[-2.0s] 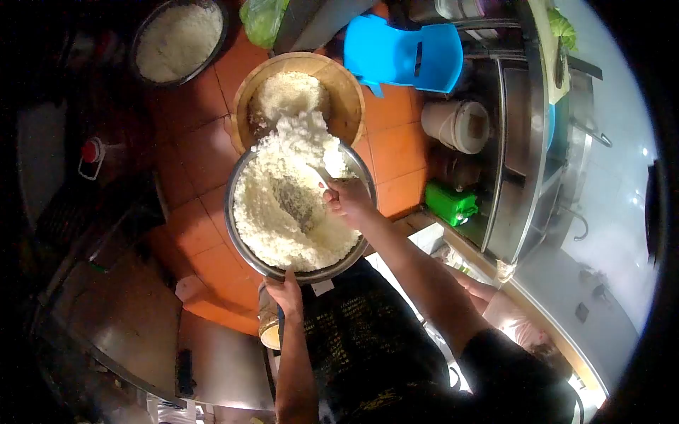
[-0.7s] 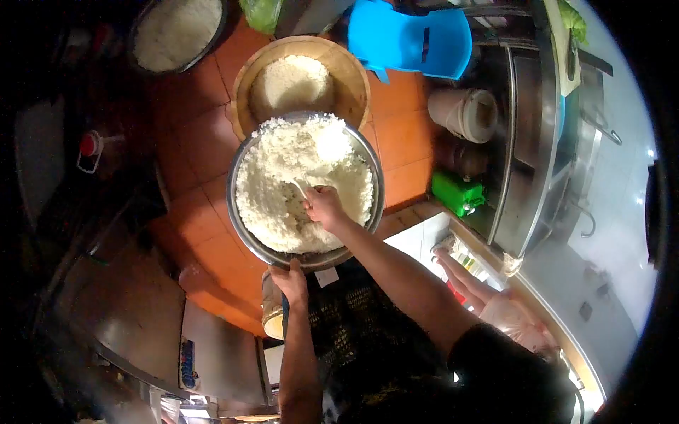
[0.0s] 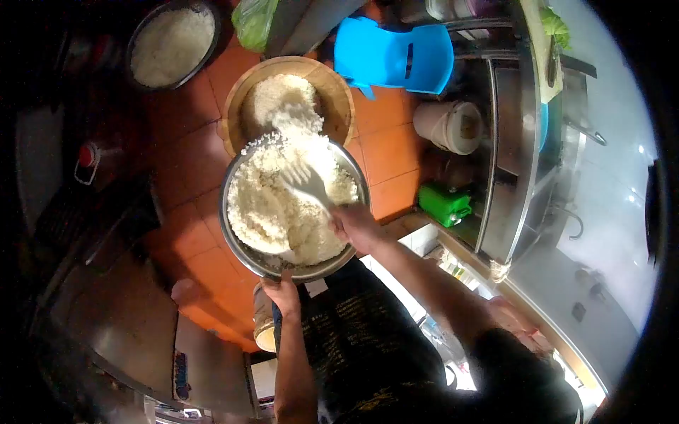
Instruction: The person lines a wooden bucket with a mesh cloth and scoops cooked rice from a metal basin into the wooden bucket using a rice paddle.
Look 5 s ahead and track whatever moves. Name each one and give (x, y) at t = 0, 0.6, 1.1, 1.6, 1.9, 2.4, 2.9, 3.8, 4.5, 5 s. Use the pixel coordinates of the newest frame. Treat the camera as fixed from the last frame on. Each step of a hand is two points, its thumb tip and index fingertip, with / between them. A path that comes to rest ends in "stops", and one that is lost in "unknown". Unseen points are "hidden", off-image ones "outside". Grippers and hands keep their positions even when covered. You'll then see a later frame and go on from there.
white slotted rice paddle: (311, 189) (315, 205) (312, 176) (309, 244) (285, 223) (298, 182) (330, 227) (318, 164) (286, 249) (285, 202)
right hand: (332, 209)/(333, 222) (318, 212)/(321, 222) (321, 184)/(320, 199) (320, 250)/(326, 261) (286, 223)/(293, 233) (300, 191)/(302, 203) (346, 236)/(353, 251) (329, 180)/(332, 195) (299, 257)/(303, 269) (295, 206)/(294, 218)

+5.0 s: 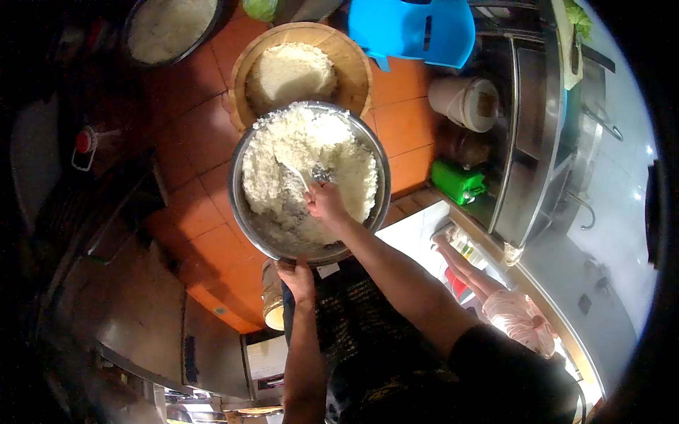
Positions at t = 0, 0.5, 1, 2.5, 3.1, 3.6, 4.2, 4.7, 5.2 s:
white slotted rice paddle: (299, 177) (326, 155) (297, 228) (348, 244) (345, 194) (333, 161) (352, 227) (359, 197) (353, 163)
right hand: (310, 181)/(310, 194) (338, 160)/(331, 169) (324, 237)/(322, 246) (374, 245)/(374, 254) (353, 201)/(355, 210) (334, 163)/(339, 176) (379, 232)/(383, 241) (386, 204)/(391, 213) (360, 172)/(362, 180)

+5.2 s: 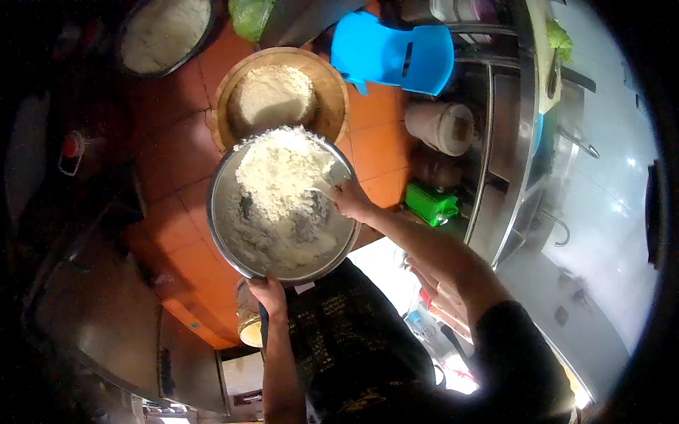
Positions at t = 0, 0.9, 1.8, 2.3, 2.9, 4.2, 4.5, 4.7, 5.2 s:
white slotted rice paddle: (326, 185) (340, 243) (283, 178) (317, 176) (328, 242) (326, 227) (307, 195) (289, 181) (299, 183)
right hand: (332, 195)/(334, 202) (358, 244)/(364, 251) (297, 181)/(299, 196) (340, 185)/(347, 189) (355, 244)/(360, 248) (343, 241)/(344, 247) (318, 203)/(318, 215) (304, 187)/(300, 194) (322, 195)/(323, 206)

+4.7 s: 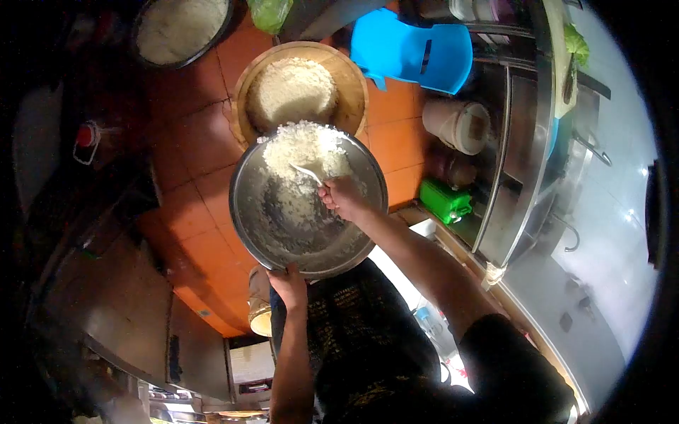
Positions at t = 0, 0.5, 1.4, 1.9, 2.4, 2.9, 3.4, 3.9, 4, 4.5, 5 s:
white slotted rice paddle: (310, 174) (321, 177) (316, 138) (265, 156) (350, 227) (334, 165) (336, 206) (312, 191) (338, 190) (282, 219) (310, 247)
left hand: (288, 261)/(282, 256) (288, 266)/(276, 255) (283, 261)/(275, 254) (280, 264)/(270, 255) (283, 260)/(272, 253) (276, 262)/(267, 254) (275, 260)/(264, 254) (278, 260)/(269, 253) stops
right hand: (324, 181)/(320, 187) (343, 190)/(343, 200) (337, 164)/(332, 172) (295, 176)/(288, 183) (374, 237)/(377, 244) (358, 165)/(357, 173) (368, 208)/(368, 216) (333, 201)/(339, 212) (363, 198)/(369, 200) (307, 231)/(312, 240) (330, 272)/(328, 264)

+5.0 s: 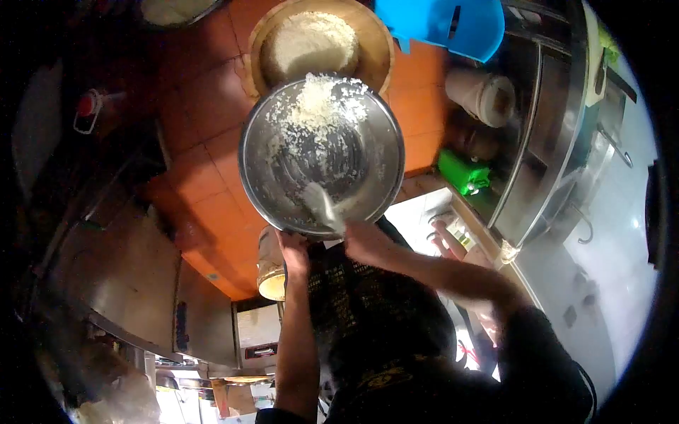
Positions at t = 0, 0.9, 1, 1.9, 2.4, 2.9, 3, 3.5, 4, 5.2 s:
white slotted rice paddle: (326, 210) (357, 204) (374, 180) (368, 175) (287, 150) (294, 139) (308, 132) (304, 176) (329, 167) (383, 154)
left hand: (298, 233)/(285, 215) (299, 230)/(288, 218) (295, 227)/(284, 216) (294, 225)/(280, 215) (299, 224)/(284, 211) (306, 221)/(283, 207) (307, 221)/(282, 209) (306, 220)/(285, 217) (294, 222)/(256, 213) (290, 217)/(245, 203)
right hand: (346, 238)/(345, 229) (396, 218)/(391, 211) (410, 198)/(406, 190) (409, 180)/(406, 173) (310, 168)/(315, 169) (317, 160)/(320, 162) (330, 157)/(333, 160) (335, 193)/(327, 187) (355, 185)/(355, 182) (415, 141)/(415, 143)

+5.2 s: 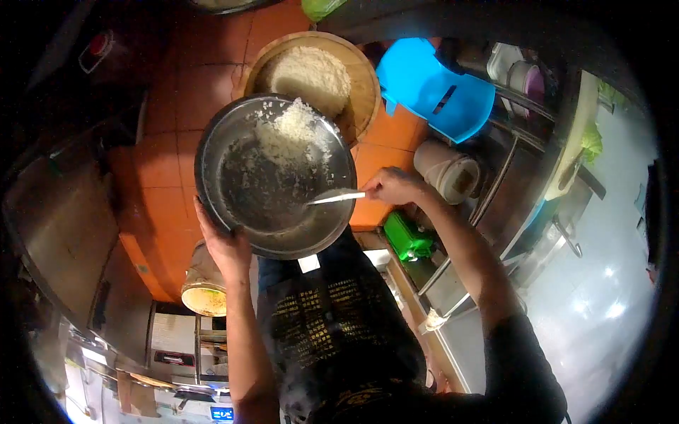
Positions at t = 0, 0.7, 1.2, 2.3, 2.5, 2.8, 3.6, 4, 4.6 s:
large stainless steel basin: (276, 176) (284, 166) (292, 172) (282, 168) (284, 167) (287, 170) (286, 172) (281, 176) (282, 179)
white slotted rice paddle: (336, 196) (326, 161) (284, 165) (293, 128) (296, 171) (301, 154) (301, 129) (253, 192) (259, 163)
left hand: (234, 226)/(199, 199) (245, 222)/(244, 222) (276, 233)/(277, 231) (253, 230)/(253, 228) (256, 226)/(258, 227) (262, 227)/(263, 237) (258, 231)/(260, 238) (246, 236)/(251, 233) (243, 233)/(250, 235)
right hand: (370, 193)/(369, 194) (357, 171)/(360, 171) (299, 192)/(295, 184) (295, 161)/(294, 156) (303, 198)/(305, 195) (303, 182)/(304, 172) (298, 166)/(307, 151) (270, 221)/(267, 209) (275, 191)/(272, 180)

